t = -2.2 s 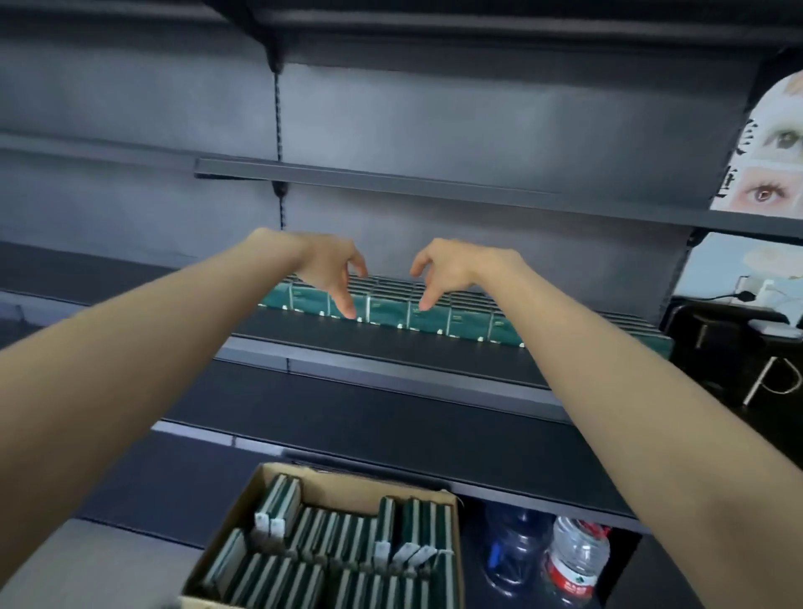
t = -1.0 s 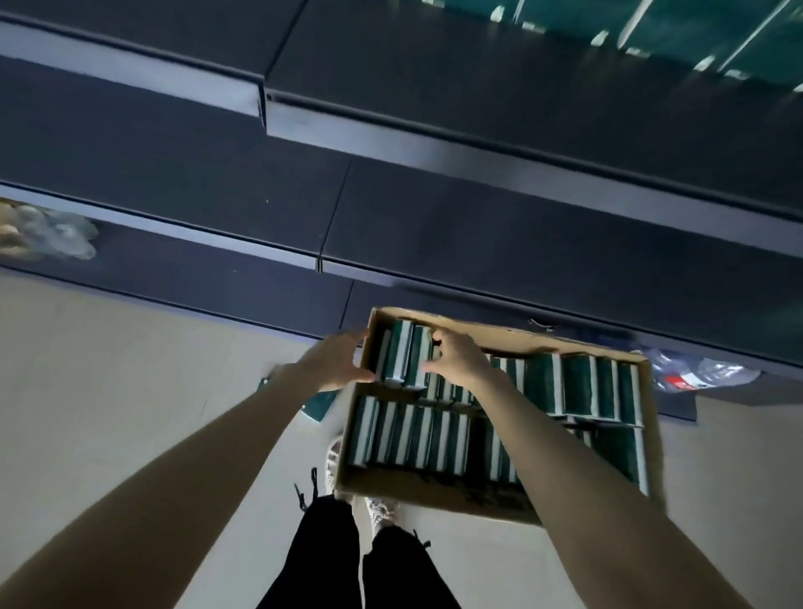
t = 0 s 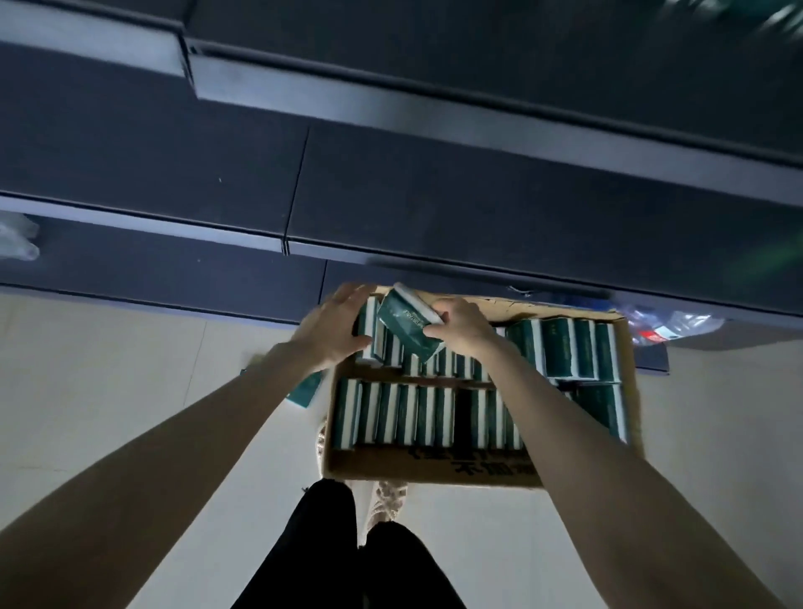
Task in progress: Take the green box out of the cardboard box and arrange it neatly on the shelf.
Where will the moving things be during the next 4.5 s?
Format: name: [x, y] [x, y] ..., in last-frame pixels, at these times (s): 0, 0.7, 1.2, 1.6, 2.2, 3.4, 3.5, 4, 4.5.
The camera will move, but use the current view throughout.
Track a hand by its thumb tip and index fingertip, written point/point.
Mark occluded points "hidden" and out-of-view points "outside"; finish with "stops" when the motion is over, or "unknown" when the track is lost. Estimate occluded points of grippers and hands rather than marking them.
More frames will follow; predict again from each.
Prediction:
green box with white edges: [409, 320] outside outside outside outside stops
left hand: [372, 337]/[374, 280] outside outside outside outside [375, 390]/[364, 337] [366, 402]/[355, 362] [330, 420]/[332, 415] [327, 421]/[327, 412]
right hand: [426, 331]/[425, 317] outside outside outside outside [443, 375]/[435, 326] [426, 397]/[424, 351] [356, 414]/[371, 419] [355, 408]/[361, 423]

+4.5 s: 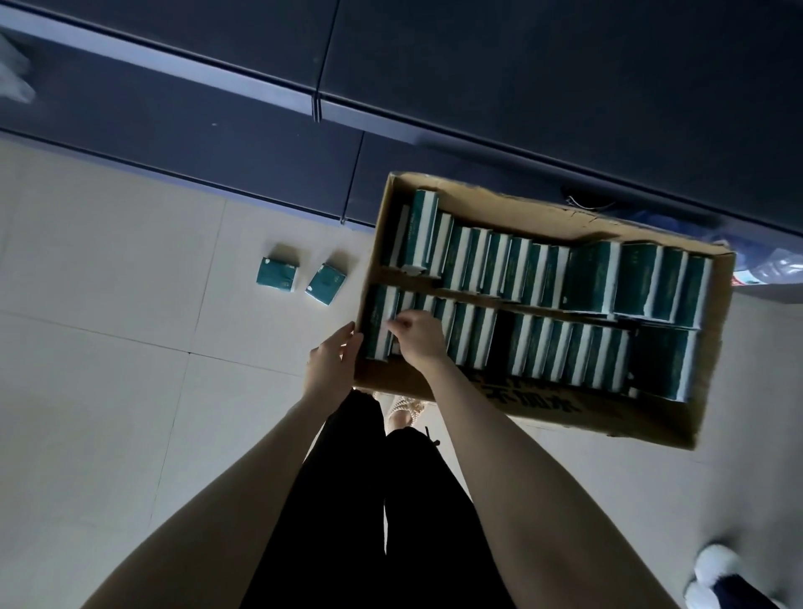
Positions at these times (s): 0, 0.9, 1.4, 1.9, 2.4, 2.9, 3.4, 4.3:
green box with white edges: [383, 321] [645, 205] hidden outside outside outside stops
green box with white edges: [590, 276] [590, 276] [590, 276] [590, 276] [590, 276] [590, 276] [590, 276] [645, 276]
left hand: [355, 331]/[354, 320] [538, 214]/[581, 80] unknown
right hand: [386, 321]/[390, 338] [761, 157]/[710, 183] unknown

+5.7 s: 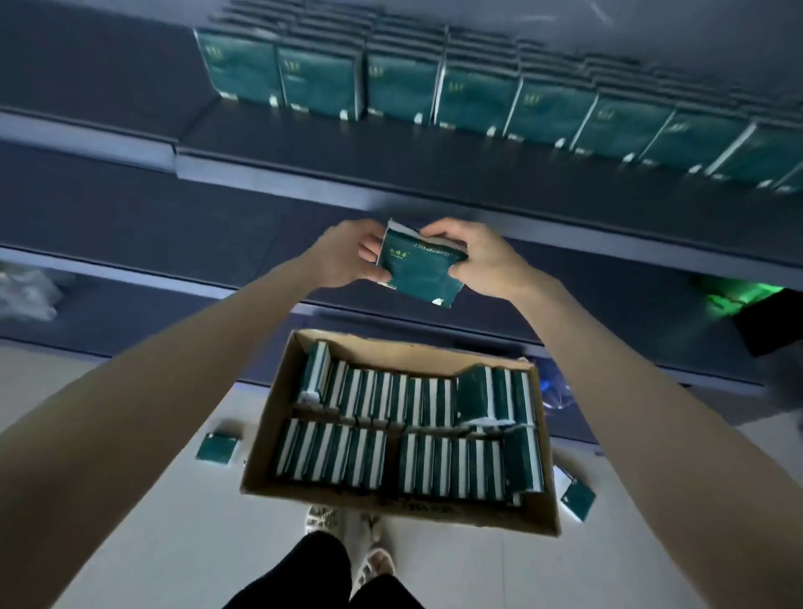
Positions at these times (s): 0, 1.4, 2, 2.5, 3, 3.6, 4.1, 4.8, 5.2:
green box with white edges: [420, 265] [396, 97] stops
green box with white edges: [476, 396] [476, 396] [476, 396] [476, 396] [476, 396] [477, 384] [474, 383] [492, 302] [470, 165]
left hand: [383, 284]/[385, 251] [340, 102]/[355, 17] [365, 91]/[382, 18] [483, 236]/[477, 179] [485, 377]/[475, 335] [493, 397]/[465, 386] [480, 396]/[474, 402] [495, 299]/[489, 320] [448, 178]/[440, 119]
right hand: [456, 269]/[418, 234] [392, 94]/[394, 23] [421, 83]/[427, 24] [534, 242]/[525, 202] [538, 390]/[527, 353] [512, 440]/[533, 389] [506, 438]/[533, 394] [496, 330]/[505, 304] [504, 199]/[493, 156]

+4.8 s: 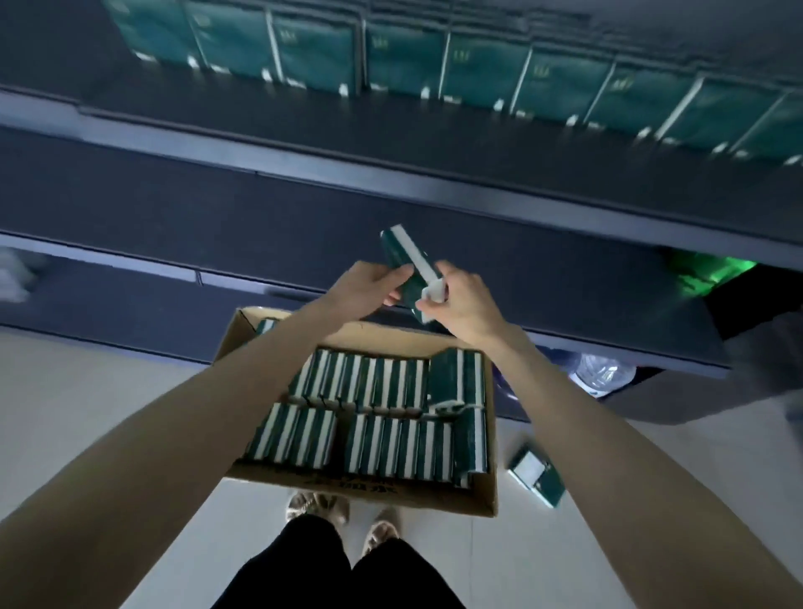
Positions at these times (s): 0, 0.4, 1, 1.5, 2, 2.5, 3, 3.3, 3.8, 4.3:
green box with white edges: [413, 271] [363, 115] [392, 63] stops
green box with white edges: [445, 379] [445, 379] [445, 379] [445, 379] [445, 379] [445, 379] [445, 379] [445, 379] [439, 364] [443, 356]
left hand: [411, 267]/[408, 290] [337, 130]/[330, 65] [333, 65]/outside [331, 76]/outside [331, 58]/outside [437, 174]/[437, 107] [452, 344]/[448, 300] [447, 386]/[435, 355] [458, 381]/[435, 379] [453, 373]/[445, 381]
right hand: [415, 300]/[429, 274] [395, 151]/[389, 106] [392, 58]/[404, 24] [394, 77]/outside [400, 60]/outside [507, 174]/[499, 128] [500, 357]/[497, 325] [476, 407]/[481, 369] [471, 415]/[487, 366] [471, 393]/[480, 372]

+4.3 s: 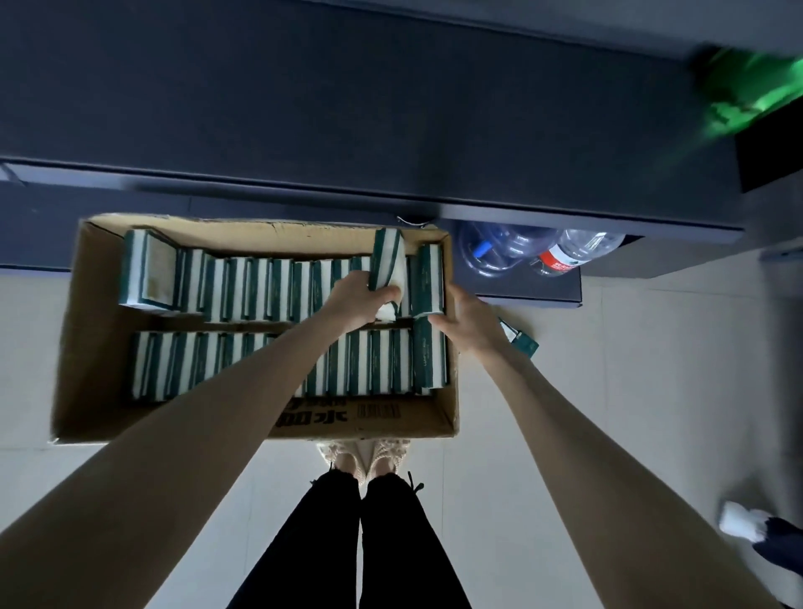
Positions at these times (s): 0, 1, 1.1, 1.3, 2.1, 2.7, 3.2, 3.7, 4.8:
green box with white edges: [388, 266] outside outside outside outside outside stops
green box with white edges: [430, 354] [430, 354] [430, 354] [430, 354] [430, 354] [430, 354] [430, 354] [430, 354] [404, 348]
left hand: [401, 290]/[393, 299] outside outside outside outside outside [387, 253]/[400, 169] [421, 355]/[402, 328] [402, 352]/[380, 376]
right hand: [427, 311]/[440, 278] outside outside outside outside outside [479, 274]/[483, 205] [456, 349]/[468, 330] [435, 357]/[445, 328]

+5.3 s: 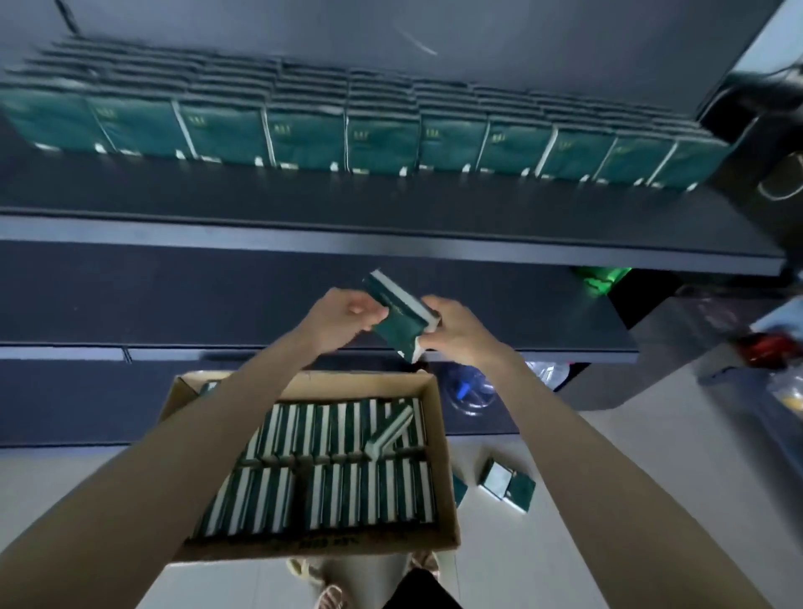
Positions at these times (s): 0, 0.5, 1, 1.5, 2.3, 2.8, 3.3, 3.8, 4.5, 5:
green box with white edges: [401, 314] [407, 186] [456, 153] [446, 152] stops
green box with white edges: [390, 431] [390, 431] [390, 431] [390, 431] [390, 431] [390, 431] [402, 455] [400, 468] [426, 349] [534, 178]
left hand: [385, 311]/[385, 313] [386, 181]/[378, 137] [404, 158]/[404, 81] [396, 161]/[401, 89] [406, 162]/[407, 101] [396, 345]/[397, 295] [397, 456]/[385, 423] [397, 478]/[375, 458] [431, 382]/[425, 363] [476, 209]/[463, 167]
right hand: [418, 343]/[409, 316] [440, 203]/[420, 173] [457, 151]/[463, 123] [446, 156]/[449, 83] [468, 162]/[460, 121] [459, 351]/[452, 311] [439, 442]/[452, 439] [445, 455]/[445, 448] [431, 343]/[436, 350] [542, 177]/[554, 158]

